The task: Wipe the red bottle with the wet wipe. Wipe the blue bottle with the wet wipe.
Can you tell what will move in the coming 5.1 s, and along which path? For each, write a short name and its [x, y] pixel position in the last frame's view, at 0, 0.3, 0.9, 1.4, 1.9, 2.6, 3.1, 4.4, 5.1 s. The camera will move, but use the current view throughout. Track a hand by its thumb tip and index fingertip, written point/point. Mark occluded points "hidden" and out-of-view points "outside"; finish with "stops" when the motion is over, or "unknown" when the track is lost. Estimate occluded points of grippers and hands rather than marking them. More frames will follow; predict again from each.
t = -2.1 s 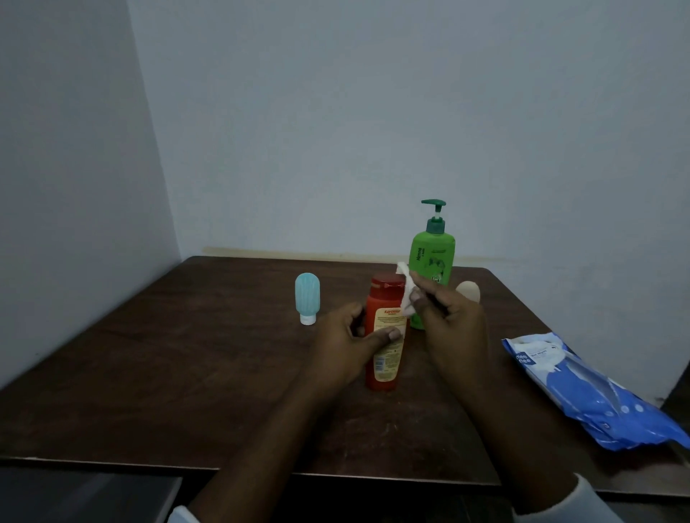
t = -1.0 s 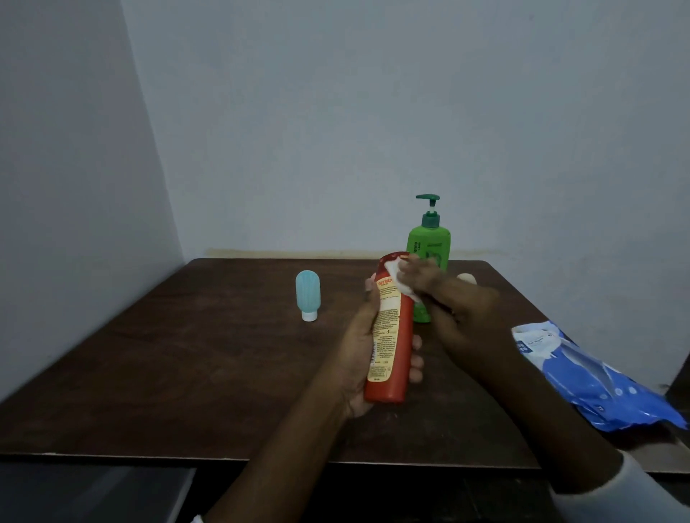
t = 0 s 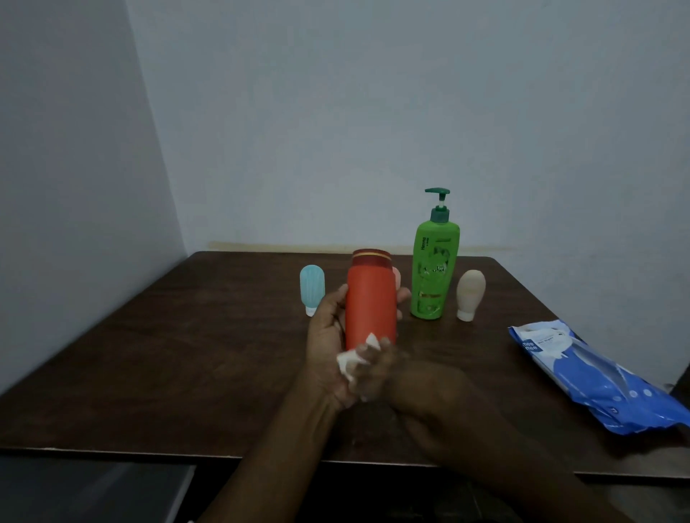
red shampoo bottle: [371, 316] [385, 333] [344, 311] [349, 283] [350, 279] [350, 270] stops
small blue bottle: [313, 289] [313, 289] [313, 289] [313, 289] [313, 289] [313, 289] [313, 289] [364, 354] [362, 358]
white wet wipe: [357, 359] [409, 272] [401, 336] [393, 328] [400, 340] [400, 344] [402, 342] [390, 321] [371, 357]
left hand: [356, 290]/[396, 297] [368, 299]/[403, 311] [319, 271]/[357, 287] [369, 277]/[338, 256] [366, 309]/[337, 289] [363, 299]/[333, 283] [364, 307]/[337, 292] [334, 350]/[348, 328] [333, 352]/[347, 335]
right hand: [394, 395]/[354, 366] [434, 301]/[405, 271] [421, 327]/[402, 316] [403, 320]/[387, 315] [407, 328]/[389, 328] [403, 330]/[387, 332] [406, 326]/[389, 326] [397, 314]/[387, 302] [389, 374]/[370, 361]

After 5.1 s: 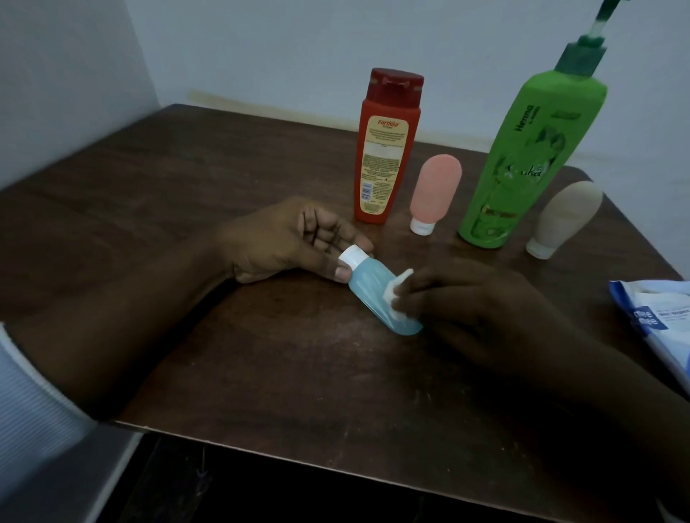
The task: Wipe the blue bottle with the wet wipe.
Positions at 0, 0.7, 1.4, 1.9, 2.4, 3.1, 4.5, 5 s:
small blue bottle: [381, 292] [380, 295] [377, 288] [374, 285] [396, 302] [401, 301] [391, 295] [400, 305]
white wet wipe: [396, 294] [388, 297] [373, 298] [366, 309] [382, 273] [415, 286] hidden [396, 269]
left hand: [338, 276]/[363, 252] [341, 278]/[365, 255] [343, 275]/[368, 255] [342, 278]/[368, 256] [342, 288]/[369, 263] [348, 287]/[372, 261] [351, 278]/[371, 256] [347, 286]/[374, 261]
right hand: [419, 325]/[392, 301] [409, 325]/[389, 303] [395, 315]/[375, 295] [388, 327]/[371, 316] [409, 277]/[383, 268] [428, 281]/[412, 274] unknown

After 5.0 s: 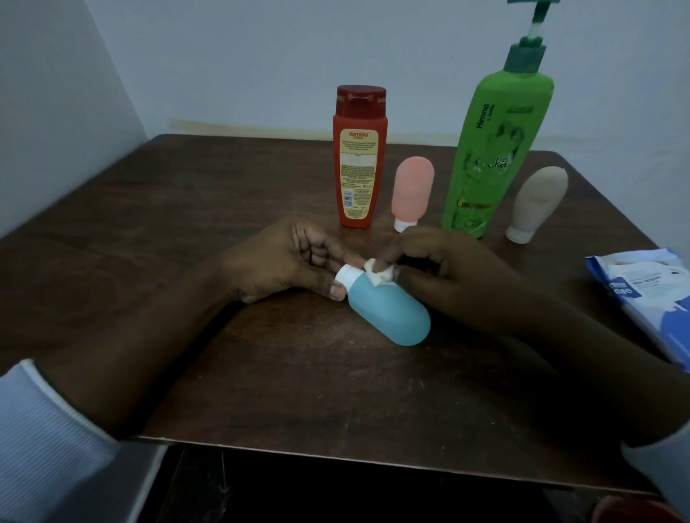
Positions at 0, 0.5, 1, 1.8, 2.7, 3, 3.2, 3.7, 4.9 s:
small blue bottle: [386, 306] [387, 306] [383, 300] [386, 298] [368, 282] [382, 292] [382, 299] [390, 302] [387, 303]
white wet wipe: [378, 274] [410, 310] [374, 278] [391, 293] [363, 310] [392, 314] [372, 287] [403, 292] [428, 324]
left hand: [336, 294]/[359, 268] [338, 291]/[361, 266] [357, 252]/[357, 270] [342, 282]/[360, 260] stops
right hand: [401, 281]/[386, 278] [419, 305]/[408, 307] [406, 280]/[381, 275] [406, 303]/[386, 292] [381, 323]/[371, 318] [397, 322]/[384, 312] [393, 295]/[378, 287] [417, 293]/[401, 289] [441, 315]/[423, 317]

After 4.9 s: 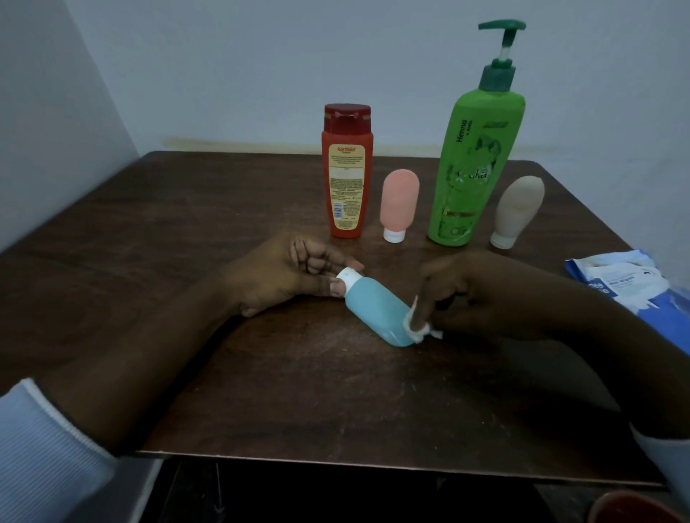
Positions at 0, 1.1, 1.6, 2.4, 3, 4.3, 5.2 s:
small blue bottle: [378, 308] [370, 304] [373, 308] [389, 309] [374, 272] [363, 243] [380, 298]
white wet wipe: [417, 327] [364, 323] [364, 315] [373, 275] [397, 262] [381, 264] [365, 280]
left hand: [335, 290]/[354, 268] [333, 286]/[351, 266] [335, 287]/[352, 268] [337, 296]/[359, 268] [329, 256]/[346, 232] [358, 295]/[362, 216] [343, 281]/[359, 263]
right hand: [430, 318]/[412, 320] [380, 322]/[366, 319] [381, 314]/[365, 316] [397, 266]/[373, 261] [401, 308]/[385, 257] [406, 264]/[391, 247] [390, 297]/[371, 293]

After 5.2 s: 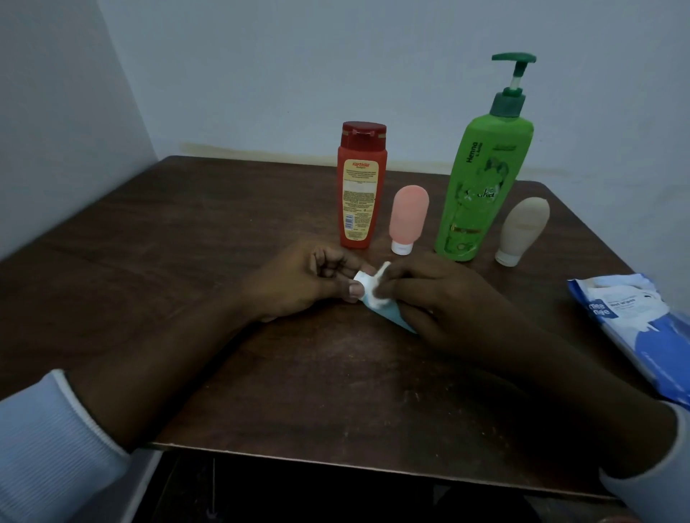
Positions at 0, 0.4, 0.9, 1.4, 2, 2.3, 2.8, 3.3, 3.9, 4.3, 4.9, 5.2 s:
small blue bottle: [389, 307] [395, 303] [403, 315] [400, 314] [400, 319] [385, 310] [400, 317] [407, 318] [386, 251] [397, 234] [364, 234] [368, 251]
white wet wipe: [376, 289] [423, 317] [405, 299] [395, 287] [380, 295] [379, 320] [385, 288] [411, 293] [429, 247] [456, 222] [390, 279] [420, 246]
left hand: [354, 289]/[371, 273] [352, 294]/[367, 271] [356, 302]/[372, 278] [359, 297]/[375, 276] [357, 300]/[372, 280] [358, 298]/[373, 278] [357, 302]/[372, 280] [361, 308]/[375, 258] [339, 242]/[328, 206] [358, 272]/[347, 208] [366, 247]/[370, 217] [362, 242]/[386, 236]
right hand: [400, 307]/[382, 302] [428, 302]/[427, 311] [427, 299]/[407, 296] [423, 300]/[393, 288] [403, 303]/[383, 293] [395, 322]/[381, 315] [403, 299]/[388, 291] [418, 284]/[400, 283] [425, 272]/[421, 238] [444, 244]/[451, 206] [406, 283]/[388, 264] [434, 257]/[421, 229]

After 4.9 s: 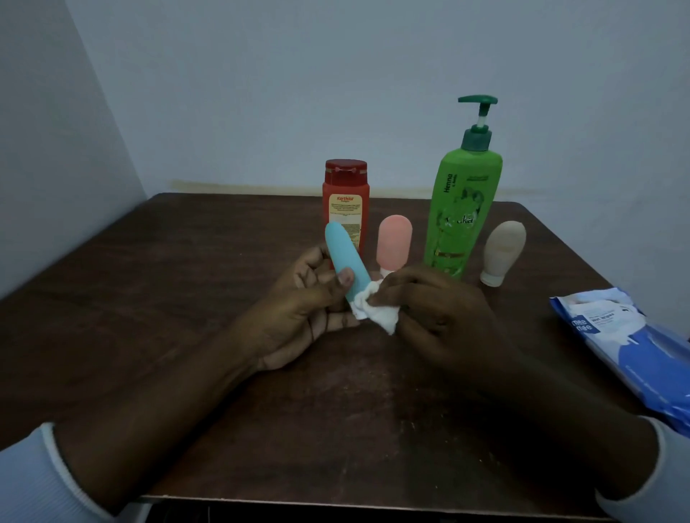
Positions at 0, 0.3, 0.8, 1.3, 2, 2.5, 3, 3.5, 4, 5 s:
small blue bottle: [349, 265] [354, 282] [369, 297] [372, 305] [367, 294] [349, 268] [355, 312] [354, 316] [360, 311] [367, 302]
white wet wipe: [376, 308] [402, 275] [373, 278] [368, 288] [358, 312] [391, 288] [383, 362] [414, 347] [400, 380] [433, 338]
left hand: [352, 279]/[355, 248] [348, 274]/[371, 266] [355, 285]/[386, 276] [362, 295]/[392, 278] [353, 286]/[378, 271] [340, 252]/[358, 239] [362, 312]/[351, 269] [359, 309]/[350, 275] [351, 311]/[358, 282] [383, 326]/[371, 277]
right hand: [392, 312]/[374, 294] [416, 286]/[403, 260] [403, 295]/[388, 270] [392, 308]/[377, 284] [389, 323]/[372, 299] [415, 311]/[405, 285] [421, 385]/[400, 349] [444, 358]/[421, 326] [415, 372]/[388, 361] [438, 365]/[434, 317]

